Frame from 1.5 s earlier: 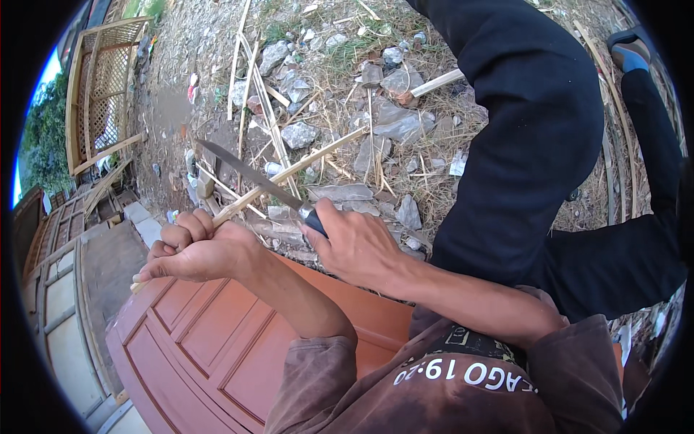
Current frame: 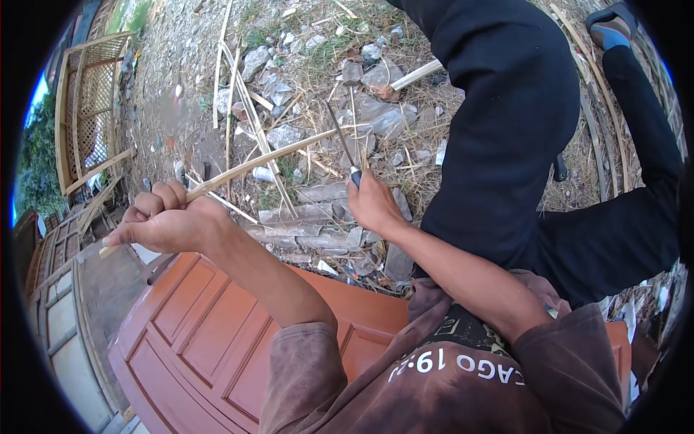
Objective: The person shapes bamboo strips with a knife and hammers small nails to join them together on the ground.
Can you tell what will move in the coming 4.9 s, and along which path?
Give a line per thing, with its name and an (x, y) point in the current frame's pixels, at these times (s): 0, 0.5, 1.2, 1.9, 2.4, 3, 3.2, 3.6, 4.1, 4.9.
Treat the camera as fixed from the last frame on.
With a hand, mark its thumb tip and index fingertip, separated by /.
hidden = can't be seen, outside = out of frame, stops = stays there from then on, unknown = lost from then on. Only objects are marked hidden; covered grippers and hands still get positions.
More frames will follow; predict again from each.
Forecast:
long knife with black handle: (347, 150) (324, 163) (317, 163) (354, 155) (290, 171) (240, 208) (314, 157) (321, 153) (289, 171) (349, 158)
thin bamboo strip: (245, 166) (239, 170) (234, 167) (232, 164) (230, 173) (244, 188) (242, 188) (242, 187) (232, 184) (234, 173)
left hand: (104, 249)/(145, 222) (107, 253)/(147, 234) (103, 237)/(138, 220) (103, 236)/(140, 216) (108, 249)/(142, 226) (131, 286)/(161, 259) (130, 286)/(161, 259) (129, 283)/(159, 257) (119, 272)/(148, 242) (111, 255)/(142, 228)
right hand: (349, 185)/(364, 185) (341, 199)/(356, 191) (345, 195)/(354, 188) (357, 196)/(369, 189) (321, 208)/(330, 197) (288, 223)/(300, 212) (327, 185)/(338, 181) (331, 183)/(343, 180) (319, 198)/(329, 191) (349, 193)/(358, 190)

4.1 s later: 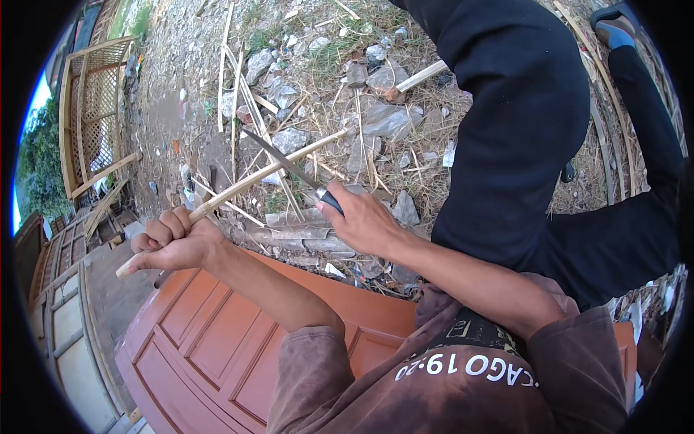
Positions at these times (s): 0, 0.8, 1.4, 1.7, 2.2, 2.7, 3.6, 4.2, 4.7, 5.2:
long knife with black handle: (298, 173) (360, 160) (263, 187) (221, 211) (295, 162) (300, 162) (305, 159) (341, 159) (319, 128) (224, 175)
thin bamboo strip: (241, 186) (243, 175) (238, 177) (242, 188) (246, 182) (249, 188) (245, 187) (227, 192) (229, 163) (225, 154)
left hand: (124, 275)/(154, 244) (116, 258)/(148, 230) (119, 263)/(151, 234) (131, 289)/(162, 247) (128, 288)/(159, 244) (138, 292)/(163, 254) (138, 284)/(165, 250) (141, 265)/(161, 229) (252, 146)/(250, 135) (228, 169)/(246, 164)
right hand: (329, 200)/(339, 193) (359, 195)/(369, 192) (298, 222)/(311, 211) (262, 241)/(276, 225) (312, 197)/(325, 192) (322, 193)/(336, 190) (322, 188)/(334, 185) (345, 173)/(358, 174) (337, 164)/(352, 166) (288, 190)/(287, 158)

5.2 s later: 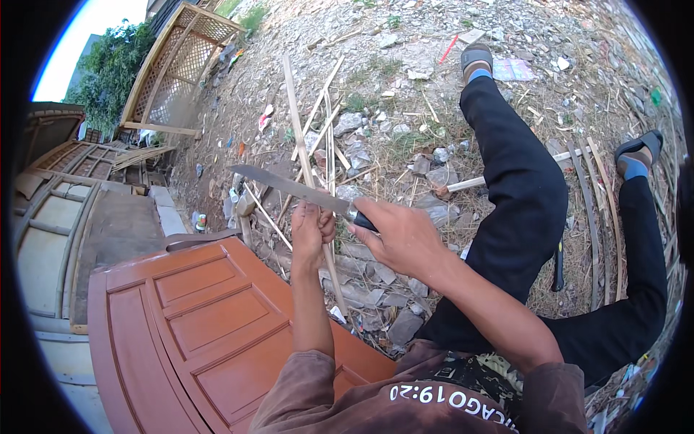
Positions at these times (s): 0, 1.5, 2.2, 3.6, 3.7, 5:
long knife with black handle: (314, 196) (303, 121) (580, 18) (565, 181) (570, 177) (611, 231)
thin bamboo strip: (309, 182) (345, 163) (505, 51) (561, 214) (561, 219) (553, 237)
left hand: (307, 194)/(320, 198) (340, 229)/(342, 200) (431, 124)/(427, 98) (528, 155)/(527, 152) (526, 153)/(524, 151) (542, 149)/(535, 147)
right hand: (356, 228)/(362, 207) (366, 133)/(364, 120) (587, 29)/(589, 21) (579, 216)/(580, 195) (578, 219)/(579, 199) (619, 247)/(622, 242)

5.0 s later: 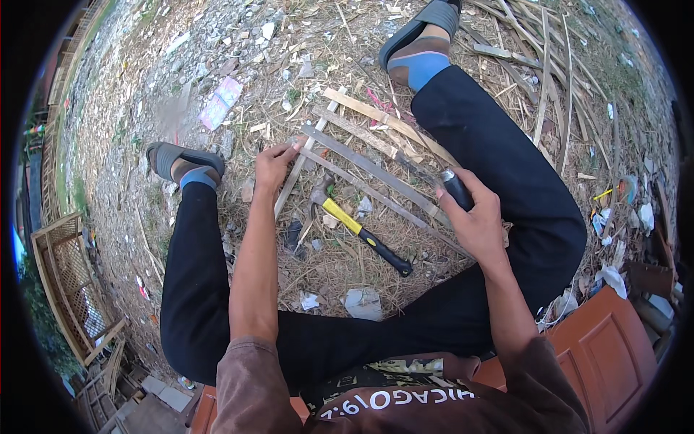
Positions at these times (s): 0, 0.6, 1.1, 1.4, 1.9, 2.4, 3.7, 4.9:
long knife with black handle: (425, 170) (390, 107) (574, 68) (567, 136) (557, 151) stops
thin bamboo strip: (385, 201) (376, 194) (407, 214) (407, 214) (399, 209) (363, 181) (429, 230) (372, 193)
left hand: (297, 146)/(294, 146) (288, 128)/(293, 131) (287, 136)/(278, 123) (282, 151)/(275, 136) (281, 143)/(271, 133) (307, 151)/(292, 136) (287, 147)/(277, 139) (305, 148)/(295, 136)
right hand: (443, 192)/(449, 173) (410, 177)/(415, 139) (601, 145)/(606, 108) (567, 179)/(573, 165) (469, 260)/(479, 246) (478, 269)/(484, 261) (478, 269)/(483, 261) (483, 274)/(488, 264)

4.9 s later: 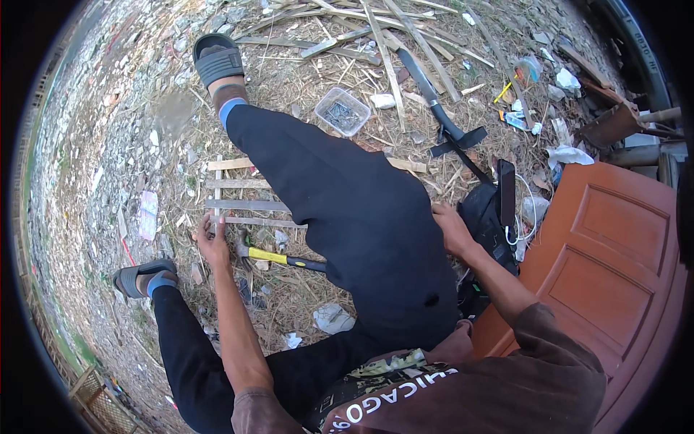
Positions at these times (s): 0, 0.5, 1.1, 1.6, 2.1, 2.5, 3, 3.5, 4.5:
thin bamboo strip: (295, 225) (257, 226) stops
small metal nail: hidden hidden hidden hidden hidden hidden hidden (344, 100) (219, 132)
left hand: (221, 219)/(211, 213) (206, 224)/(200, 222) (191, 235)/(187, 233) (190, 236)/(186, 234) (192, 238)/(189, 234) (194, 241)/(191, 236) (195, 240)/(191, 235) (194, 241)/(191, 236) (230, 142)/(194, 118)
right hand: (424, 235)/(422, 223) (375, 115)/(370, 113) (348, 102)/(352, 104) (349, 110)/(351, 114) (345, 112)/(350, 118) (341, 121)/(344, 119) (351, 106)/(351, 109) (351, 100)/(349, 100) (223, 118)/(226, 114)

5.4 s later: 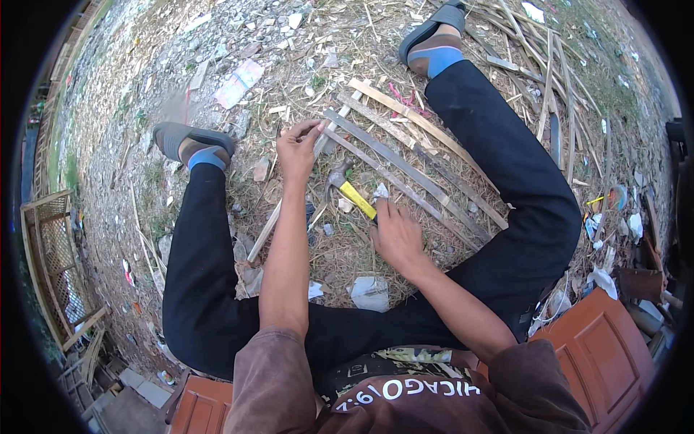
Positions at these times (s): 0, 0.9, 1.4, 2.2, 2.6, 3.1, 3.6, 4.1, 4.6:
yellow and black claw hammer: (370, 212) (395, 166) (368, 151) (365, 154) (371, 154) (370, 155) (364, 152) (366, 151) (379, 169)
left hand: (321, 126)/(319, 121) (325, 128)/(317, 117) (326, 128)/(314, 116) (328, 128)/(310, 116) (328, 127)/(308, 117) (327, 127)/(309, 118) (328, 125)/(309, 118) (326, 127)/(307, 122) (320, 128)/(304, 117)
right hand: (376, 228)/(382, 207) (393, 179)/(393, 168) (374, 158)/(373, 148) (373, 164)/(372, 147) (377, 163)/(377, 149) (374, 163)/(374, 149) (370, 158)/(370, 144) (373, 158)/(371, 144) (379, 178)/(382, 167)

